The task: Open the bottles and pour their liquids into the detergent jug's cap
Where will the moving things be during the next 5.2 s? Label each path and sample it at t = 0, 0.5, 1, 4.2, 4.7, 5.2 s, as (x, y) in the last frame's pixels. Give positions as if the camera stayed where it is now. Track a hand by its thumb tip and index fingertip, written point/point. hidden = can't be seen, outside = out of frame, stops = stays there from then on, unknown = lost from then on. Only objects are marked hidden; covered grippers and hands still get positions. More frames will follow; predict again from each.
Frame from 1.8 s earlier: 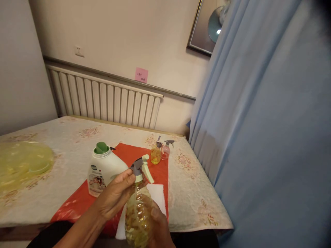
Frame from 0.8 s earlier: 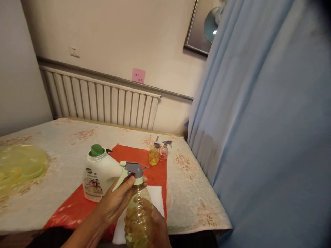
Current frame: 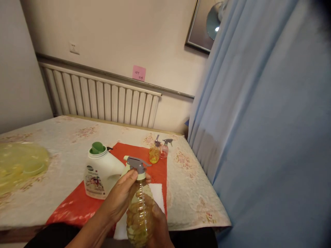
ribbed yellowish spray bottle with pale green trigger: (140, 212) (139, 210) (140, 209) (142, 208) stops
left hand: (139, 171)/(145, 172) (143, 171)/(145, 169) (143, 170)/(144, 171) (145, 173)/(144, 169) stops

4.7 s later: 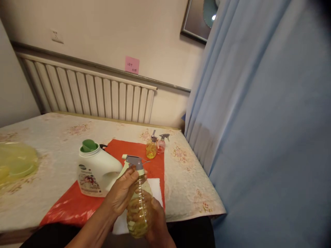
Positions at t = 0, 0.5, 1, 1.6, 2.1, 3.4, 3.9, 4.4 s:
left hand: (142, 172)/(139, 168) (141, 171)/(139, 168) (141, 171)/(140, 169) (140, 170)/(143, 169) (140, 170)/(139, 174) (137, 172)/(137, 174) stops

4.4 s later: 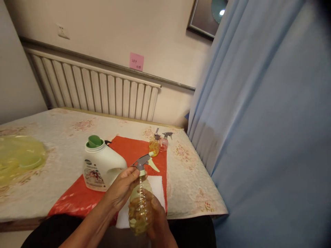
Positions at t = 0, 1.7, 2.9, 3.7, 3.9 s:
ribbed yellowish spray bottle with pale green trigger: (141, 203) (115, 138) (113, 141) stops
round yellow spray bottle: (154, 148) (154, 148) hidden (151, 158) (144, 173)
gray spray head with pink trigger: (157, 137) (157, 137) hidden (157, 142) (151, 151)
right hand: (152, 197)/(139, 192) (110, 147)/(113, 142) unknown

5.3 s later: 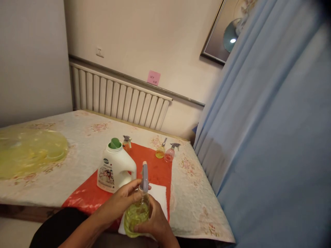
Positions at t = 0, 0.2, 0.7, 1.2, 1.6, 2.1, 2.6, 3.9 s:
gray spray head with pink trigger: (145, 178) (144, 178) (147, 179) (147, 179) (146, 180) (148, 180) (142, 167) (123, 158)
left hand: (144, 193)/(147, 187) (147, 191)/(148, 187) (148, 190)/(151, 184) (147, 190)/(151, 186) (147, 192)/(150, 189) (148, 194)/(151, 189) (148, 180)/(148, 175) (132, 169)/(134, 168)
right hand: (132, 230)/(136, 196) (131, 232)/(136, 198) (132, 234)/(137, 197) (132, 236)/(137, 198) (131, 237)/(137, 199) (132, 236)/(138, 199) (134, 233)/(140, 199) (134, 233)/(140, 196)

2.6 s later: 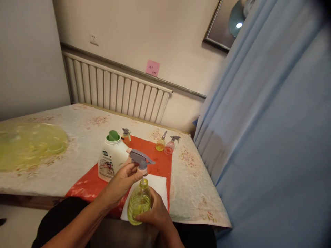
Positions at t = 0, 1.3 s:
gray spray head with pink trigger: (140, 159) (120, 150)
left hand: (146, 171)/(147, 167) (129, 161)/(132, 159)

